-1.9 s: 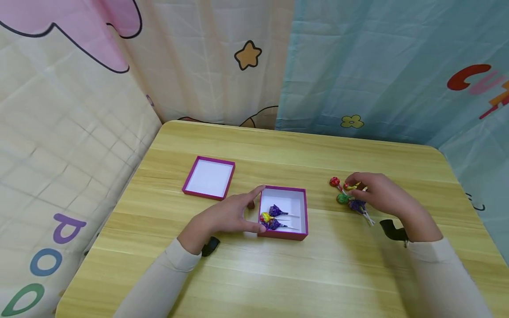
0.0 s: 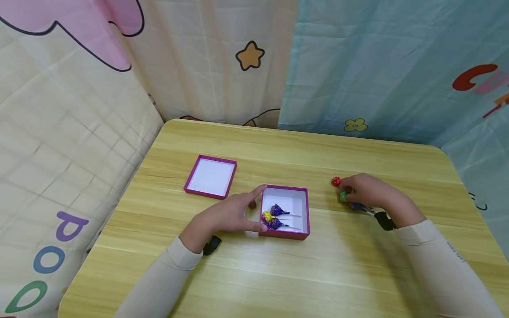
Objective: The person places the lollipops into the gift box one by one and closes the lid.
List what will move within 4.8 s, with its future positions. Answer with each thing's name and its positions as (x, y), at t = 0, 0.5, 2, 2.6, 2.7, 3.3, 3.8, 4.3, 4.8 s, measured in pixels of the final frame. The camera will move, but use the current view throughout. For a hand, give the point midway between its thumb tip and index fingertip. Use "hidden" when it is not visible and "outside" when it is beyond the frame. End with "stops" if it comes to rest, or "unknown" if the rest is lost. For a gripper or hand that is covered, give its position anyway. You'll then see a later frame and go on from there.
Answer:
green lollipop: (344, 196) (337, 189) (294, 187) (280, 193) (278, 194) (272, 200) (269, 204) stops
right hand: (342, 200) (335, 193) (292, 193) (276, 197) (274, 198) (268, 203) (267, 206) stops

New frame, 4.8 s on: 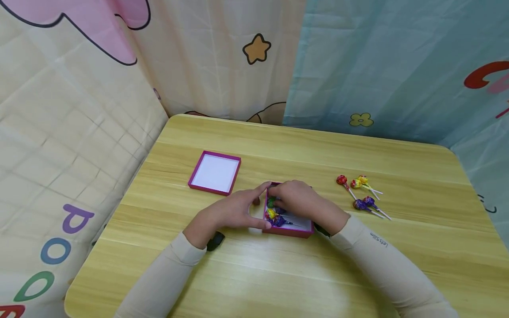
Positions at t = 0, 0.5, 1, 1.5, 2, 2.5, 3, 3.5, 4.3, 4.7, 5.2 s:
right hand: (270, 205) (280, 205) (282, 209) (281, 209) (282, 207) (303, 195) (341, 195) (358, 204) (356, 207) (358, 206) (352, 201)

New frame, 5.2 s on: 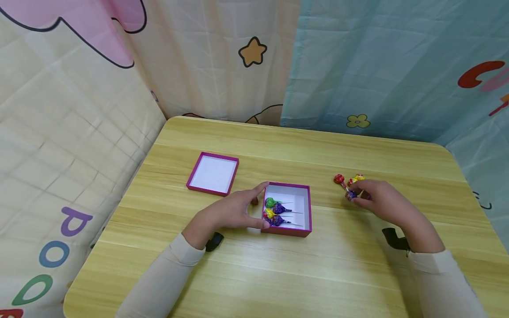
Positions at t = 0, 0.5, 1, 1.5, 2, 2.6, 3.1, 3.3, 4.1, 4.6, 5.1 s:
purple lollipop: (352, 195) (341, 189) (329, 192) (313, 194) (297, 193) (285, 194) (279, 197) (279, 197) (277, 198) (277, 197) (274, 194)
right hand: (350, 200) (341, 194) (328, 195) (311, 198) (294, 197) (281, 199) (275, 200) (275, 201) (274, 200) stops

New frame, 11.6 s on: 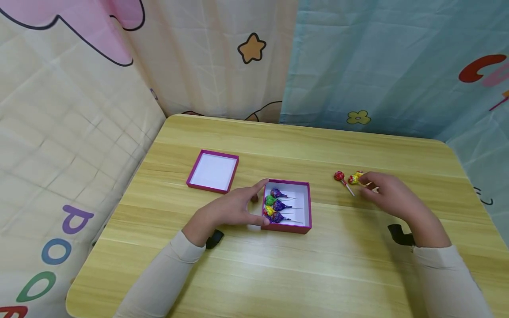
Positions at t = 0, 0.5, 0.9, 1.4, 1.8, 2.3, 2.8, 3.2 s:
purple lollipop: hidden (366, 193) (367, 192) (367, 193) (361, 189) (347, 185) (335, 182) (325, 179)
right hand: (358, 188) (366, 193) (367, 194) (365, 195) (359, 192) (346, 188) (334, 186) (324, 184)

